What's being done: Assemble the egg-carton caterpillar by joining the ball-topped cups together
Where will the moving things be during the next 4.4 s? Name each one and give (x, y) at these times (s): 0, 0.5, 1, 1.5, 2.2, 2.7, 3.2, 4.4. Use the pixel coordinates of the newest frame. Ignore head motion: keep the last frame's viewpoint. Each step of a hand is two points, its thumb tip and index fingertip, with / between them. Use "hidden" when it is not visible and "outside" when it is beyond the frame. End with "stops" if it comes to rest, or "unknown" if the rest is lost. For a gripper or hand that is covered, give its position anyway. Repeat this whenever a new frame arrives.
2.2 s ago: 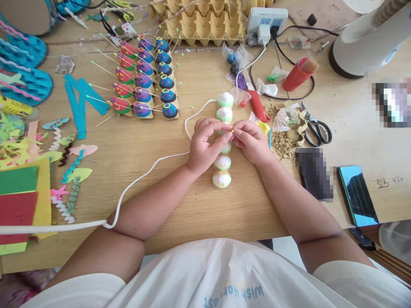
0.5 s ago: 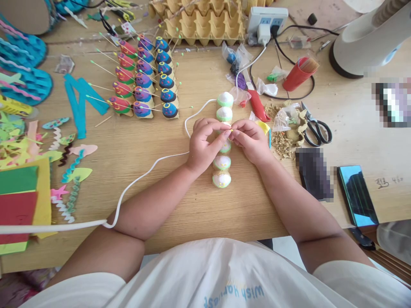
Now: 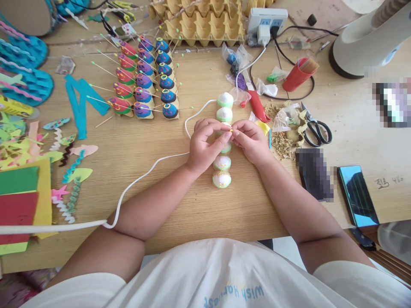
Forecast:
left hand: (231, 133)/(230, 130) (227, 129)/(227, 130) (230, 130)/(232, 129) (230, 131)/(230, 132) (229, 130)/(230, 132) (229, 131)/(231, 131) (232, 133)/(230, 132) (224, 125)/(226, 129)

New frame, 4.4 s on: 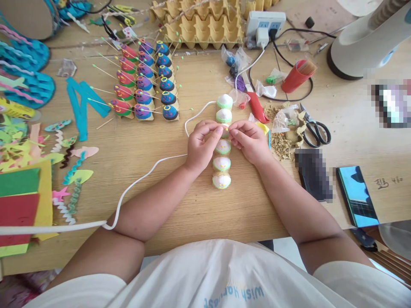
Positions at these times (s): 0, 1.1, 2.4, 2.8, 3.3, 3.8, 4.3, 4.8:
right hand: (230, 129)/(229, 131) (236, 123)/(231, 125) (224, 133)/(229, 131) (226, 133)/(230, 131) (226, 132)/(227, 129) (226, 131)/(227, 129) (227, 129)/(227, 129) (228, 127)/(228, 129)

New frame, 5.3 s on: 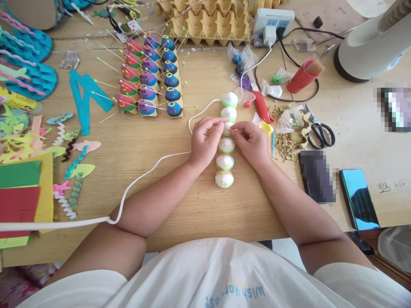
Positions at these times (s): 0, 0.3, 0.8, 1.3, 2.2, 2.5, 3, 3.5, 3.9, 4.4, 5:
right hand: (229, 130)/(229, 131) (229, 130)/(229, 129) (237, 128)/(230, 126) (241, 132)/(230, 128) (241, 133)/(231, 131) (242, 132)/(232, 132) (242, 133)/(233, 132) (242, 134)/(231, 132) (241, 133)/(230, 131) (240, 128)/(234, 126) (228, 124)/(236, 130)

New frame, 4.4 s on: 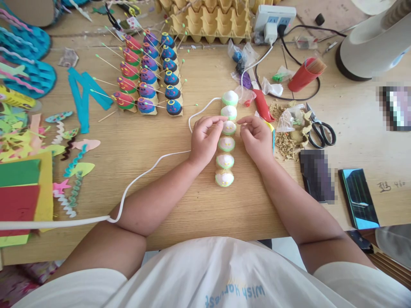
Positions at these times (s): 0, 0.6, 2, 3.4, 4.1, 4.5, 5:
small yellow clay piece: (227, 123) (229, 125) (231, 122) (235, 128) (241, 131) (237, 131) (233, 124)
left hand: (221, 120)/(226, 121) (222, 120)/(227, 121) (222, 120)/(227, 121) (237, 128)/(235, 125) (239, 134)/(239, 130) (238, 133)/(237, 131) (231, 125)/(231, 126)
right hand: (240, 127)/(234, 125) (228, 123)/(236, 129) (237, 119)/(237, 124) (248, 117)/(242, 136) (243, 124)/(240, 144) (239, 127)/(238, 139) (253, 112)/(249, 127)

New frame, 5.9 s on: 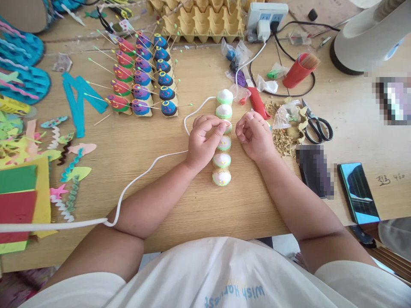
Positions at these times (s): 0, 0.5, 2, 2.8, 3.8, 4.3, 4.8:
right hand: (247, 105)/(244, 124) (248, 103)/(243, 126) (240, 116)/(241, 122) (231, 126)/(233, 122) (229, 126)/(233, 126) (225, 130)/(230, 128) (233, 124)/(233, 126)

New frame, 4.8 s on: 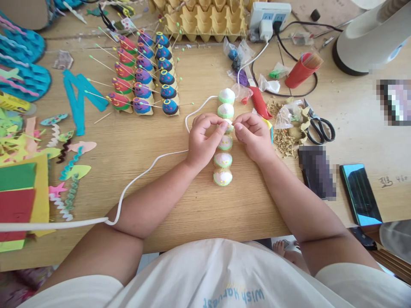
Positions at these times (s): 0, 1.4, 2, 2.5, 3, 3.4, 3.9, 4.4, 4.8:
small yellow clay piece: (231, 124) (232, 126) (228, 144) stops
left hand: (228, 122)/(225, 126) (217, 115)/(222, 120) (217, 113)/(221, 117) (218, 113)/(221, 118) (217, 113)/(223, 119) (218, 112)/(223, 119) (218, 111)/(222, 119) (216, 112)/(222, 119) (215, 114)/(222, 118)
right hand: (236, 123)/(235, 125) (229, 125)/(234, 124) (222, 143)/(231, 146) (222, 145)/(229, 149) (222, 144)/(231, 148) (224, 139)/(235, 144) (222, 144)/(233, 143) stops

